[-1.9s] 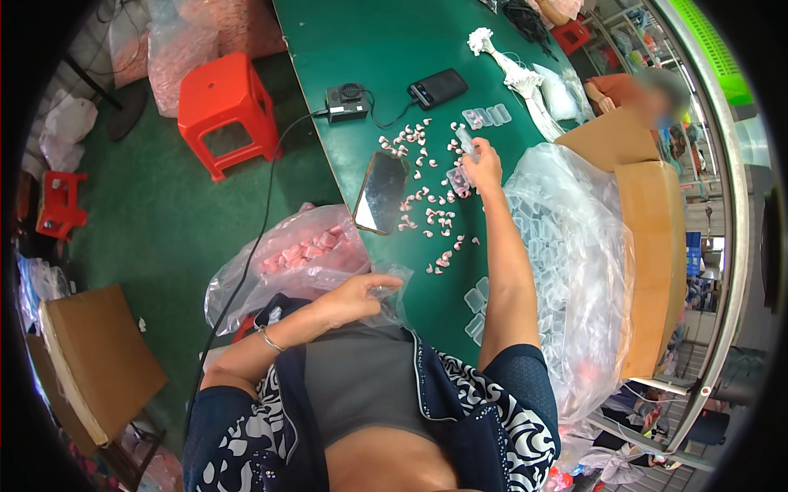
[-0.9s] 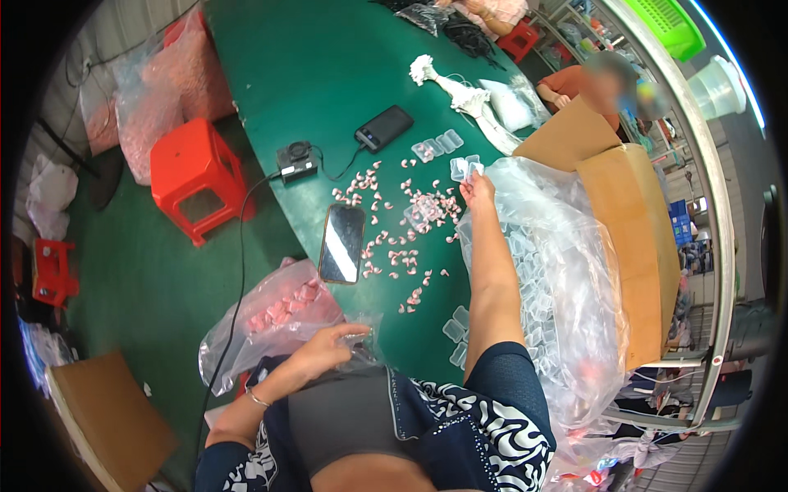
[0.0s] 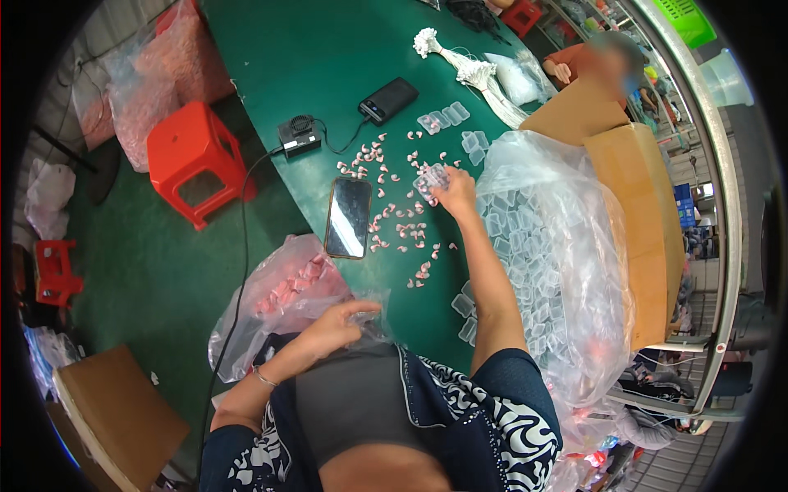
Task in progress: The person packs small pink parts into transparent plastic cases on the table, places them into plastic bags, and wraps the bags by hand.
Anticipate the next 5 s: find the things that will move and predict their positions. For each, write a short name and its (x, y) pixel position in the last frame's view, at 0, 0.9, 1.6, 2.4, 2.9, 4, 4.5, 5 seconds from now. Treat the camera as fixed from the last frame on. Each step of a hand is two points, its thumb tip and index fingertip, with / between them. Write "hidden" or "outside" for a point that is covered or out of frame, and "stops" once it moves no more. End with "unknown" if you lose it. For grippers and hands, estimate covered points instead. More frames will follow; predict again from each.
clear plastic case: (431, 183) (482, 149) stops
clear plastic case: (443, 118) (443, 118) (454, 117) (466, 111) stops
bunch of small pink parts: (403, 209) (403, 209) (403, 209) (403, 209) (424, 206) (420, 224) (410, 223) (416, 226)
right hand: (434, 190)/(446, 171) (476, 151)/(495, 146) (458, 119)/(462, 121) (428, 143)/(430, 142) (422, 192)/(423, 190) (422, 219)/(428, 211) (401, 229)/(409, 213) (407, 228)/(408, 222)

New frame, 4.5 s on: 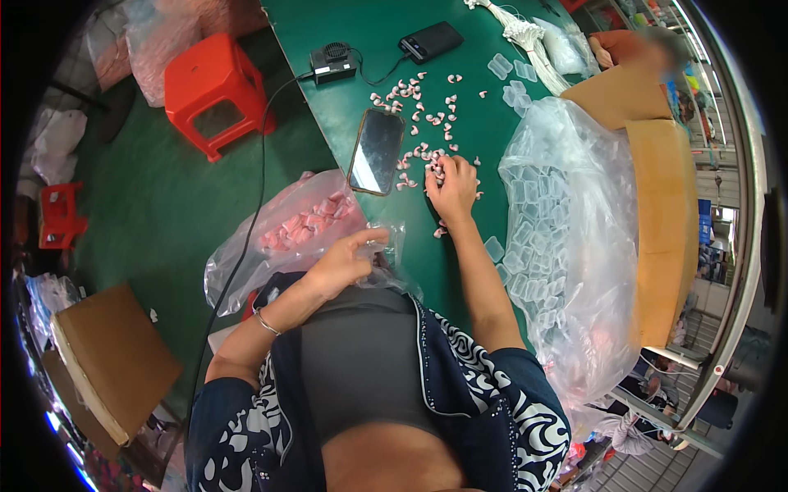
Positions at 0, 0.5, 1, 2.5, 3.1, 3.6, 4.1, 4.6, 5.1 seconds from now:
small clear plastic bag: (388, 258) (383, 263) (384, 271) (380, 286) (381, 271) (381, 271) (384, 263) stops
bunch of small pink parts: (440, 170) (444, 175) (449, 223) (423, 154) (428, 145) (432, 153) stops
left hand: (370, 272)/(388, 238) (359, 271)/(378, 234) (360, 278)/(377, 236) (359, 305)/(381, 267) (369, 289)/(386, 253) (372, 289)/(391, 255) (375, 281)/(394, 250) stops
right hand: (431, 174)/(442, 158) (437, 174)/(439, 168) (445, 203)/(440, 203) (380, 101)/(375, 93) (416, 119)/(415, 117) (418, 87)/(424, 79) (419, 99)/(419, 97) (448, 96)/(452, 89) (449, 87)/(451, 85)

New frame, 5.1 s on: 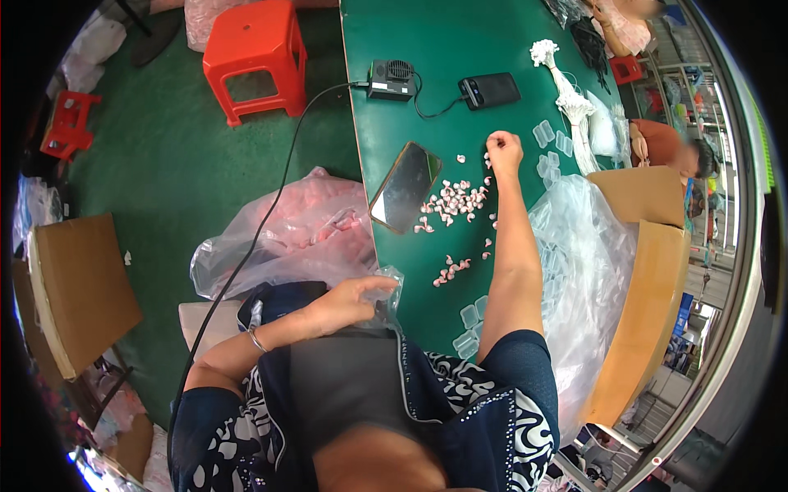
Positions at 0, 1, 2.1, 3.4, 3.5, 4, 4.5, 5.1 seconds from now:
small clear plastic bag: (385, 299) (383, 307) (381, 313) (369, 325) stops
bunch of small pink parts: (456, 200) (451, 206) (446, 216) (373, 302) (376, 303) (458, 260) (474, 209) (483, 227)
left hand: (371, 314)/(396, 287) (365, 324)/(393, 300) (363, 321)/(389, 294) (352, 329)/(379, 293) stops
right hand: (491, 139)/(493, 136) (434, 199)/(445, 195) (425, 216)/(434, 211) (356, 304)/(362, 292) (359, 308)/(363, 295) (433, 267)/(471, 254) (452, 210)/(478, 197) (474, 221)/(478, 221)

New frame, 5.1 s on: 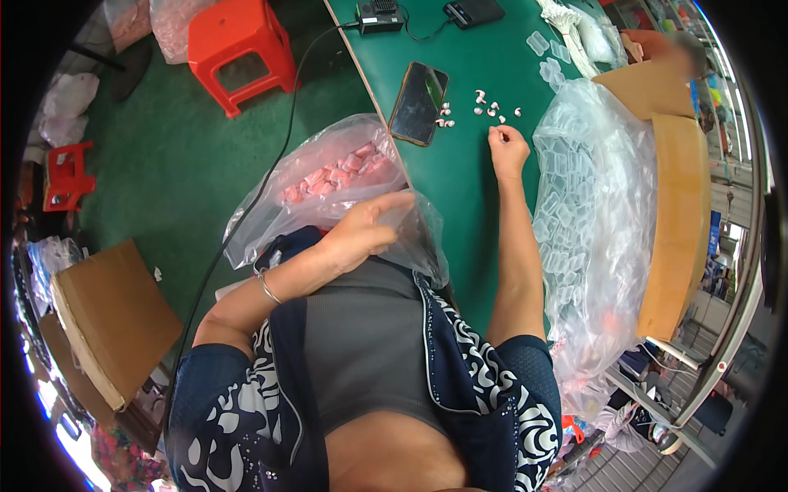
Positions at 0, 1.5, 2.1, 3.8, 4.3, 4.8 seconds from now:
small clear plastic bag: (416, 235) (417, 238) (414, 232) (410, 242) (402, 236) (405, 247)
bunch of small pink parts: (502, 133) (487, 106) (503, 110) (487, 146) (410, 226) hidden
left hand: (391, 239)/(412, 200) (390, 241)/(410, 202) (390, 238)/(410, 200) (386, 246)/(409, 210) (385, 246)/(406, 209) (374, 256)/(399, 223)
right hand: (492, 128)/(496, 128) (487, 179)/(490, 172) (514, 106)/(525, 100) (480, 131)/(480, 136) (402, 221)/(400, 225) (410, 244)/(410, 238)

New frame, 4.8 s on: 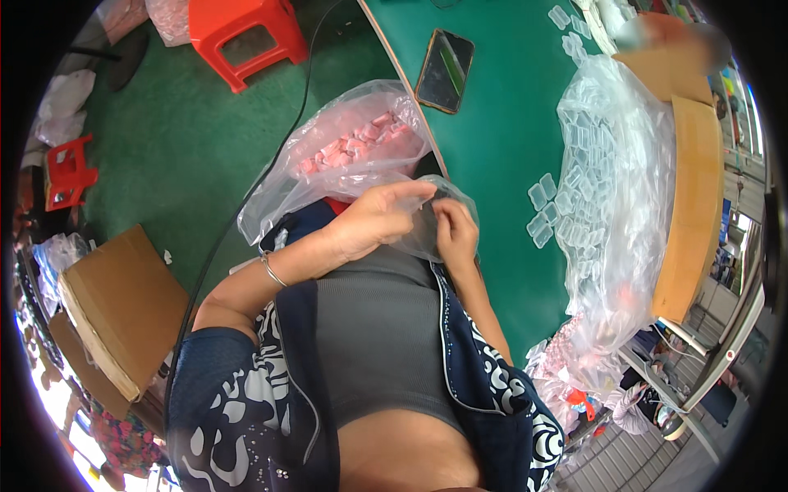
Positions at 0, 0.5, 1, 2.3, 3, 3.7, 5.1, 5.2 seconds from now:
small clear plastic bag: (436, 218) (426, 218) (441, 202) (427, 184) (422, 187) (497, 239) hidden hidden
bunch of small pink parts: hidden hidden hidden (436, 195) (438, 197) (432, 262) hidden hidden
left hand: (409, 226)/(433, 192) (401, 218)/(433, 196) (408, 160)/(438, 150) (425, 143)/(449, 146) (424, 148)/(448, 149) (549, 157)/(602, 140) (251, 166)/(263, 174) (232, 160)/(242, 168)
right hand: (438, 214)/(438, 208) (431, 232)/(434, 213) (488, 189)/(489, 187) (477, 187)/(479, 185) (478, 190)/(479, 187) (622, 284)/(616, 271) (237, 211)/(241, 207) (221, 208)/(225, 205)

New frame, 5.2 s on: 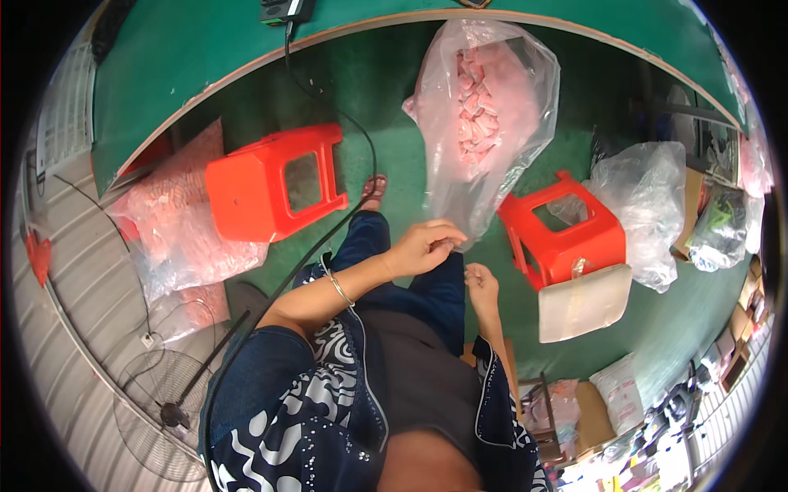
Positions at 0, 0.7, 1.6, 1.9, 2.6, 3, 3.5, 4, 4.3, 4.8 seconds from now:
black cable: (368, 194) (311, 195) (229, 139) (239, 131) (253, 128) (259, 134) (278, 136) (295, 159) (297, 157) (305, 156)
small pink part: hidden (318, 90) (318, 90) (318, 90) (318, 90) (326, 93) (360, 150) (388, 226) (439, 239) hidden
left hand: (448, 243)/(462, 237) (320, 212)/(335, 204) (197, 161)/(225, 137) (225, 146)/(233, 137) (237, 138)/(243, 131) (245, 142)/(251, 137) (269, 141)/(281, 133) (280, 161)/(293, 141) (280, 153)/(305, 146) (288, 151)/(303, 155)
right hand: (470, 273)/(469, 266) (393, 225)/(390, 218) (376, 124)/(374, 122) (368, 106)/(365, 103) (329, 102)/(325, 91) (334, 97)/(333, 97) (369, 155)/(368, 155) (397, 229)/(396, 227) (455, 242)/(452, 235) unknown

